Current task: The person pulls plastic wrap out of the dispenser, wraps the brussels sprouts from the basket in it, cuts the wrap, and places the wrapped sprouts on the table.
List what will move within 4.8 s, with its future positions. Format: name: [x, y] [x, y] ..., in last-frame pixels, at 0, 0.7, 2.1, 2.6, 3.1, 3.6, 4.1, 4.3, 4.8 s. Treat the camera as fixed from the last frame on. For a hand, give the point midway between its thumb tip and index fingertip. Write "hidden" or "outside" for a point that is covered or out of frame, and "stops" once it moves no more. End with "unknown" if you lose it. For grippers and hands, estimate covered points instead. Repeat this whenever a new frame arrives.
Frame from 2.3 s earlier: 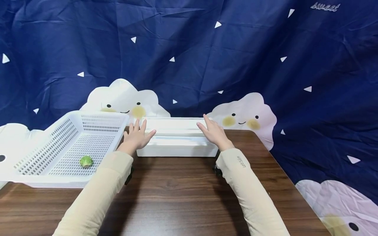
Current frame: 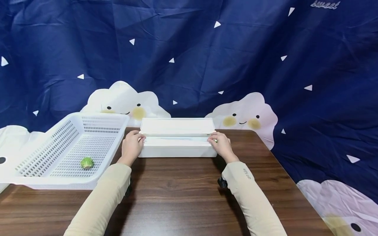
clear plastic wrap sheet: [177, 139] [176, 135] [178, 130] [178, 127] [179, 124] [179, 123] [179, 127] [178, 134] [179, 144]
left hand: [149, 137] [148, 132] [146, 123] [144, 119] [142, 114] [139, 111] [135, 118] [133, 126] [134, 146]
right hand: [212, 140] [214, 134] [218, 124] [221, 120] [223, 116] [226, 116] [232, 126] [232, 135] [233, 151]

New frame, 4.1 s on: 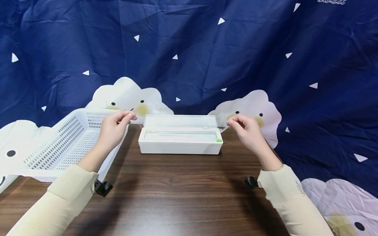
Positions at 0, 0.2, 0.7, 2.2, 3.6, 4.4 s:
clear plastic wrap sheet: [181, 125] [180, 131] [181, 140] [180, 166] [180, 170] [180, 170]
left hand: [138, 115] [136, 123] [136, 142] [140, 184] [148, 191] [146, 191]
right hand: [234, 123] [234, 133] [235, 149] [227, 187] [219, 190] [222, 191]

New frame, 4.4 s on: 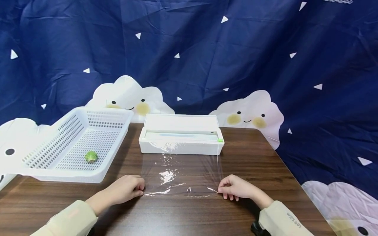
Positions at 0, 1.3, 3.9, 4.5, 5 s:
green brussels sprout: [91, 157] [91, 157] [95, 155] [96, 141] [104, 131]
left hand: [146, 192] [112, 131] [101, 154] [99, 140] [105, 130]

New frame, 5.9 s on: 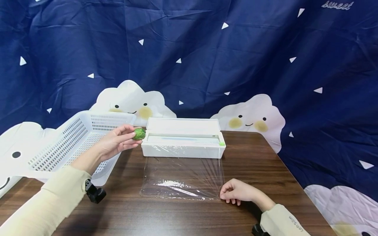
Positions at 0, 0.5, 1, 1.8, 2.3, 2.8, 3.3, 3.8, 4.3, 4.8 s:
green brussels sprout: [139, 134] [156, 143] [175, 165] [185, 176] stops
left hand: [139, 133] [157, 142] [178, 164] [188, 173] [190, 176] [188, 175] [187, 174] [181, 172] [172, 173] [164, 182]

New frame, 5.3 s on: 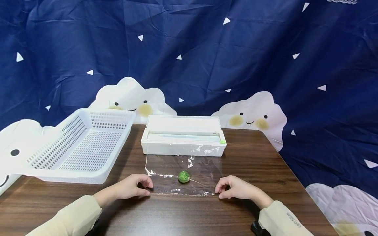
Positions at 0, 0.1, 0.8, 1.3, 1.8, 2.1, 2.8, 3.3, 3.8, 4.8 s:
left hand: [156, 190] [155, 191] [151, 191] [152, 182] [154, 174] [155, 171] [156, 174] [158, 175] [158, 176] [158, 173]
right hand: [222, 195] [222, 196] [223, 195] [223, 186] [224, 177] [224, 174] [219, 176] [218, 179] [219, 181] [219, 177]

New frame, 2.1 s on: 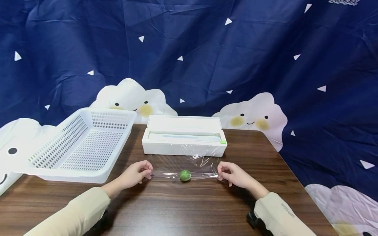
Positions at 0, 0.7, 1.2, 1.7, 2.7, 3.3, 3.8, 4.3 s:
left hand: [156, 171] [156, 173] [158, 175] [159, 176] [159, 173] [179, 179] [176, 177] [174, 173]
right hand: [224, 174] [219, 176] [218, 179] [220, 181] [220, 177] [201, 180] [203, 180] [204, 174]

